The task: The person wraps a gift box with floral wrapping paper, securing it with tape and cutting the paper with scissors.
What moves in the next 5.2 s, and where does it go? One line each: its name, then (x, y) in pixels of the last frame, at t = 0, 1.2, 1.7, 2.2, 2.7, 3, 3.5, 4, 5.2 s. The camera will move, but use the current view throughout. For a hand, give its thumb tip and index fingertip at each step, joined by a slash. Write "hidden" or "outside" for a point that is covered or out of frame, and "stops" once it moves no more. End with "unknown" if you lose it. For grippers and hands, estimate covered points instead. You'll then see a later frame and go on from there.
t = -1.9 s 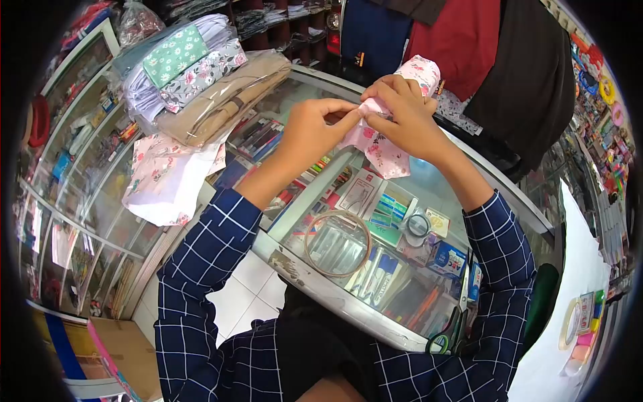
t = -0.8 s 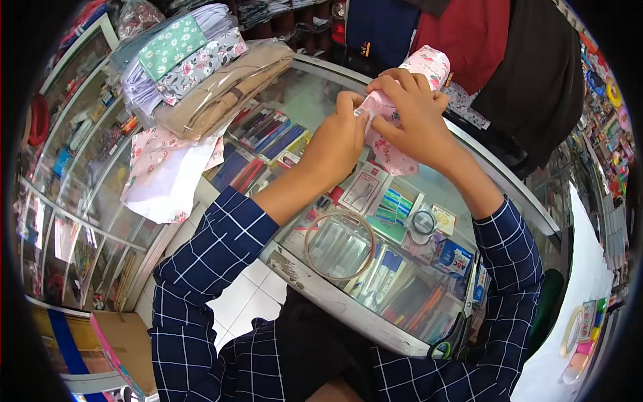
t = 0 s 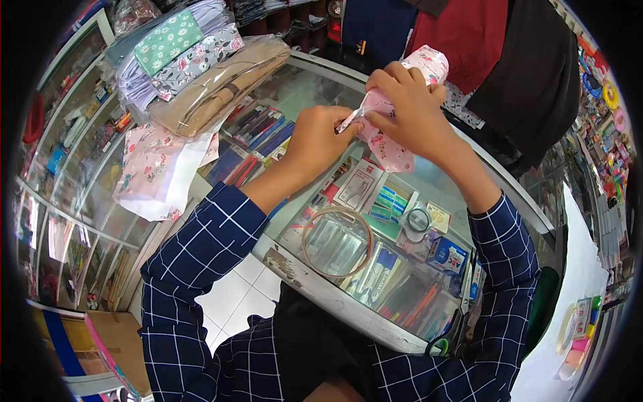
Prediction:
gift box wrapped in pink floral paper: (404, 98) (404, 100) (403, 99) (401, 98) (348, 91) (349, 87) (351, 85) (353, 89) (349, 83)
left hand: (361, 127)/(356, 121) (359, 114)/(353, 108) (354, 130)/(335, 128) (357, 125)/(351, 124) (322, 127)/(345, 112) (325, 126)/(347, 116) (326, 126)/(347, 115) (334, 152)/(352, 140) (327, 125)/(340, 115)
right hand: (376, 116)/(371, 91) (371, 123)/(358, 99) (371, 116)/(360, 104) (372, 102)/(366, 93) (371, 134)/(366, 119) (368, 137)/(362, 123) (376, 138)/(377, 122) (379, 138)/(379, 128) (361, 138)/(351, 122)

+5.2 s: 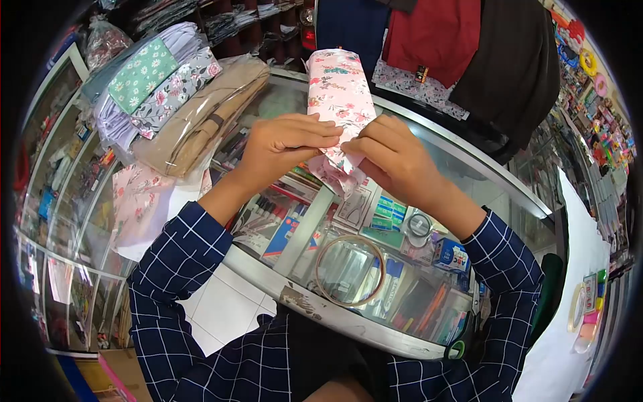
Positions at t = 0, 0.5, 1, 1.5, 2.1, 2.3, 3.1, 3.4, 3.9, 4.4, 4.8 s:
gift box wrapped in pink floral paper: (340, 105) (341, 107) (338, 108) (339, 113) (346, 121) (346, 123) (346, 124) (345, 118) (348, 111) (344, 100) (344, 102)
left hand: (321, 151)/(334, 140) (320, 155)/(336, 141) (323, 156)/(332, 137) (341, 168)/(331, 148) (335, 152)/(339, 148) (333, 154)/(337, 147) (344, 168)/(341, 157) (343, 168)/(338, 158) (337, 166)/(340, 152) (324, 159)/(341, 152) (324, 169)/(330, 160)
right hand: (359, 162)/(348, 148) (358, 183)/(345, 166) (355, 181)/(350, 164) (357, 159)/(357, 143) (358, 159)/(356, 145) (358, 161)/(356, 147) (359, 163)/(354, 151) (357, 164)/(353, 151) (352, 165)/(353, 156) (357, 187)/(345, 174) (370, 177)/(371, 164)

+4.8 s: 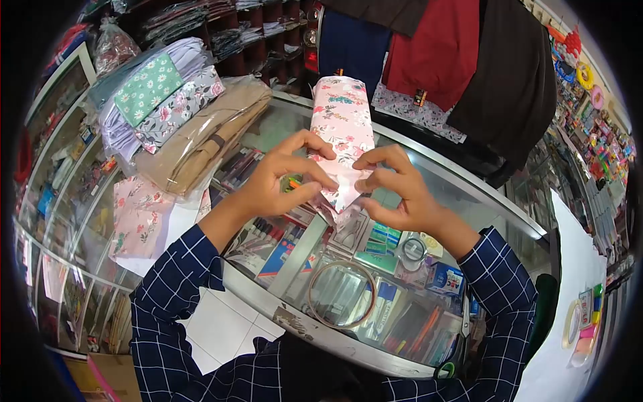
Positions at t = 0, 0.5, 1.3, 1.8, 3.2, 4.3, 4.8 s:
gift box wrapped in pink floral paper: (342, 131) (343, 135) (341, 139) (340, 138) (327, 147) (337, 146) (337, 144)
left hand: (321, 195)/(326, 187) (329, 186)/(344, 157) (328, 180)/(341, 158) (330, 187)/(340, 159) (325, 198)/(305, 150) (333, 206)/(349, 189) (329, 197)/(337, 183)
right hand: (364, 204)/(366, 192) (351, 192)/(349, 165) (347, 241)/(339, 222) (347, 241)/(330, 217) (356, 210)/(336, 194) (362, 188)/(350, 177) (351, 202)/(353, 189)

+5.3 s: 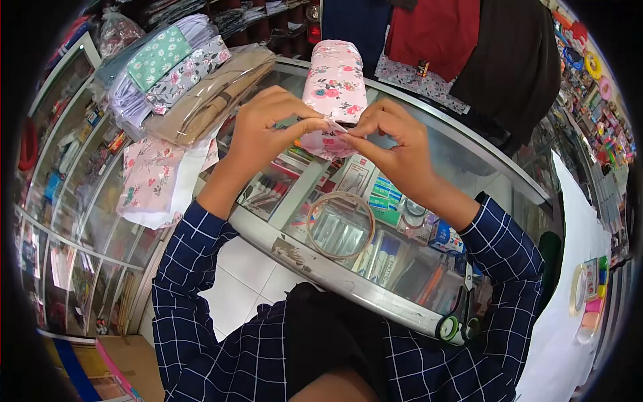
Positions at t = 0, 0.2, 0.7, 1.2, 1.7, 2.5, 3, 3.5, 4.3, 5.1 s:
left hand: (319, 126)/(319, 118) (319, 124)/(319, 118) (329, 126)/(331, 114) (327, 128)/(330, 113) (329, 124)/(331, 117) (311, 135)/(328, 129) (324, 134)/(336, 110) (323, 137)/(334, 108) (323, 132)/(325, 105) (326, 131)/(325, 109)
right hand: (349, 143)/(357, 132) (348, 140)/(350, 128) (343, 127)/(337, 123) (335, 138)/(334, 125) (332, 131)/(351, 111) (360, 140)/(346, 133) (352, 140)/(342, 115) (351, 140)/(352, 108) (346, 167)/(336, 164) (345, 142)/(339, 107)

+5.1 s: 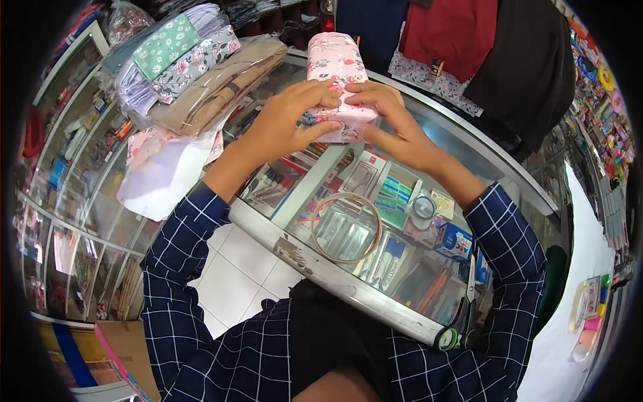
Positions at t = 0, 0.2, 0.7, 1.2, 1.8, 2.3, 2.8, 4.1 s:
left hand: (335, 127)/(334, 104) (335, 125)/(334, 103) (330, 132)/(335, 103) (314, 139)/(342, 117) (329, 128)/(339, 102) (331, 131)/(338, 102) (332, 132)/(339, 102) (334, 127)/(341, 93)
right hand: (355, 139)/(350, 102) (348, 135)/(365, 83) (347, 134)/(355, 87) (350, 160)/(348, 93) (347, 148)/(350, 95) (340, 141)/(350, 96) (346, 134)/(351, 101) (361, 123)/(369, 99)

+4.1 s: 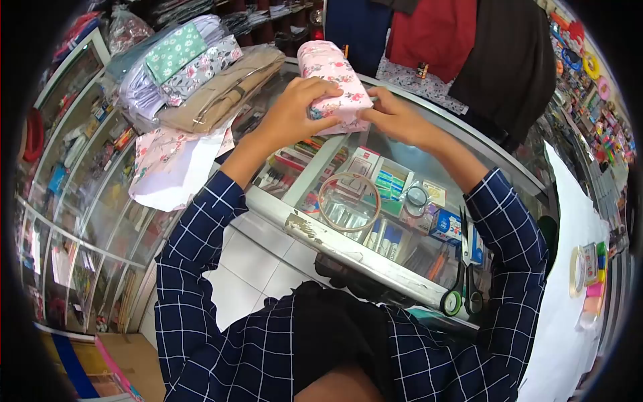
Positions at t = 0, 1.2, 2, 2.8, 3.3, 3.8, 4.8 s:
large tape roll: (350, 202) (353, 202) (392, 196) (412, 206) (452, 186) (439, 180) (439, 180)
scissors with black and green handles: (465, 261) (465, 261) (465, 261) (465, 261) (465, 261) (484, 282) (374, 280)
left hand: (334, 121)/(339, 92) (267, 241)/(259, 209) (319, 215)/(318, 212) (304, 241)/(285, 232) (257, 226)/(255, 239) (241, 235)/(263, 265) (219, 221)/(257, 268)
right hand: (357, 116)/(362, 97) (363, 247)/(346, 231) (379, 269)/(369, 244) (428, 249)/(430, 228) (467, 216)/(475, 194) (483, 322)/(495, 307) (395, 313)/(357, 309)

